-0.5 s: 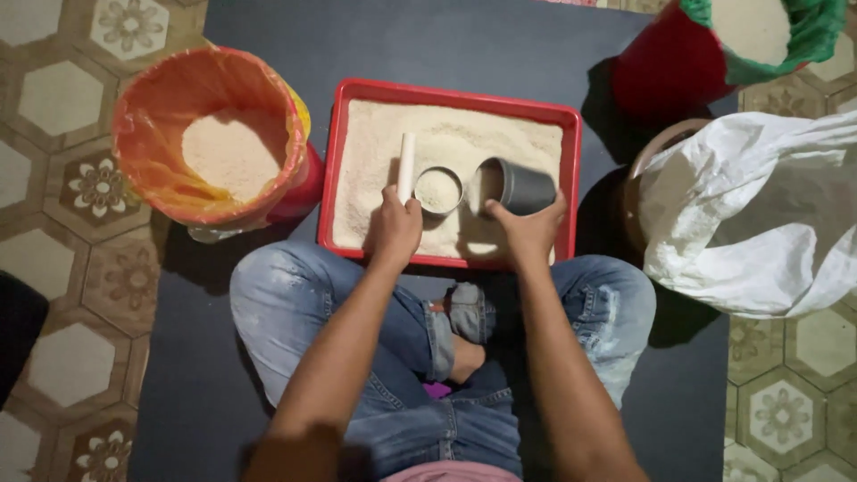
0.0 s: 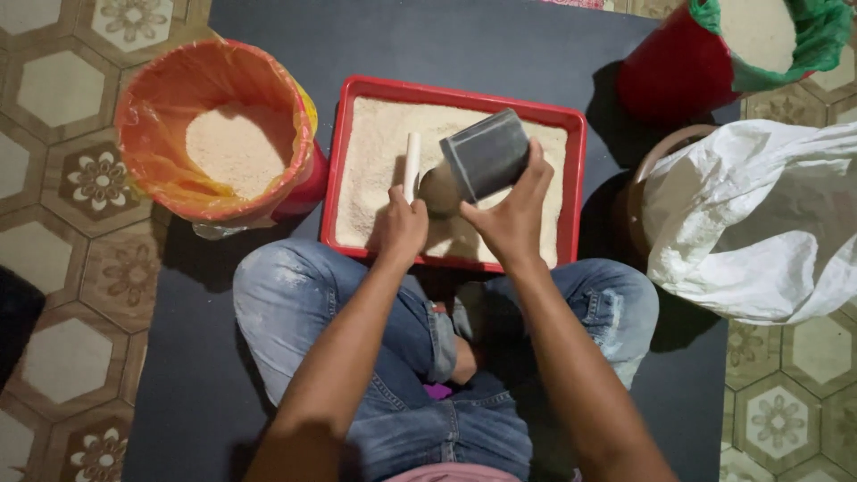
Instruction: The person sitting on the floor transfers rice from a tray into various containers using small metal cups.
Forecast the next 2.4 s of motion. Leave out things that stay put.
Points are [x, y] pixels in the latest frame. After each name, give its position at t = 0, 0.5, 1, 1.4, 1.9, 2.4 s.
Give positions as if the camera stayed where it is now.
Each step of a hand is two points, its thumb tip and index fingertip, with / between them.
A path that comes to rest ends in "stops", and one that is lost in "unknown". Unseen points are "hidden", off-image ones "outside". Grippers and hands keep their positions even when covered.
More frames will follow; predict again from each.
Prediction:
large dark metal cup: [485, 155] [501, 135] [507, 163] [513, 152] [494, 153] [560, 171]
white leveling stick: [411, 167] [413, 167] [413, 168] [408, 165] [423, 168] [461, 191]
left hand: [415, 204]/[404, 191] [417, 203]/[405, 188] [415, 204]/[405, 190] [412, 202]/[402, 184] [422, 205]/[411, 174] [442, 219]/[442, 184]
right hand: [468, 206]/[537, 138] [482, 188]/[544, 116] [488, 197]/[542, 142] [485, 193]/[555, 131] [480, 209]/[539, 130] [521, 196]/[609, 164]

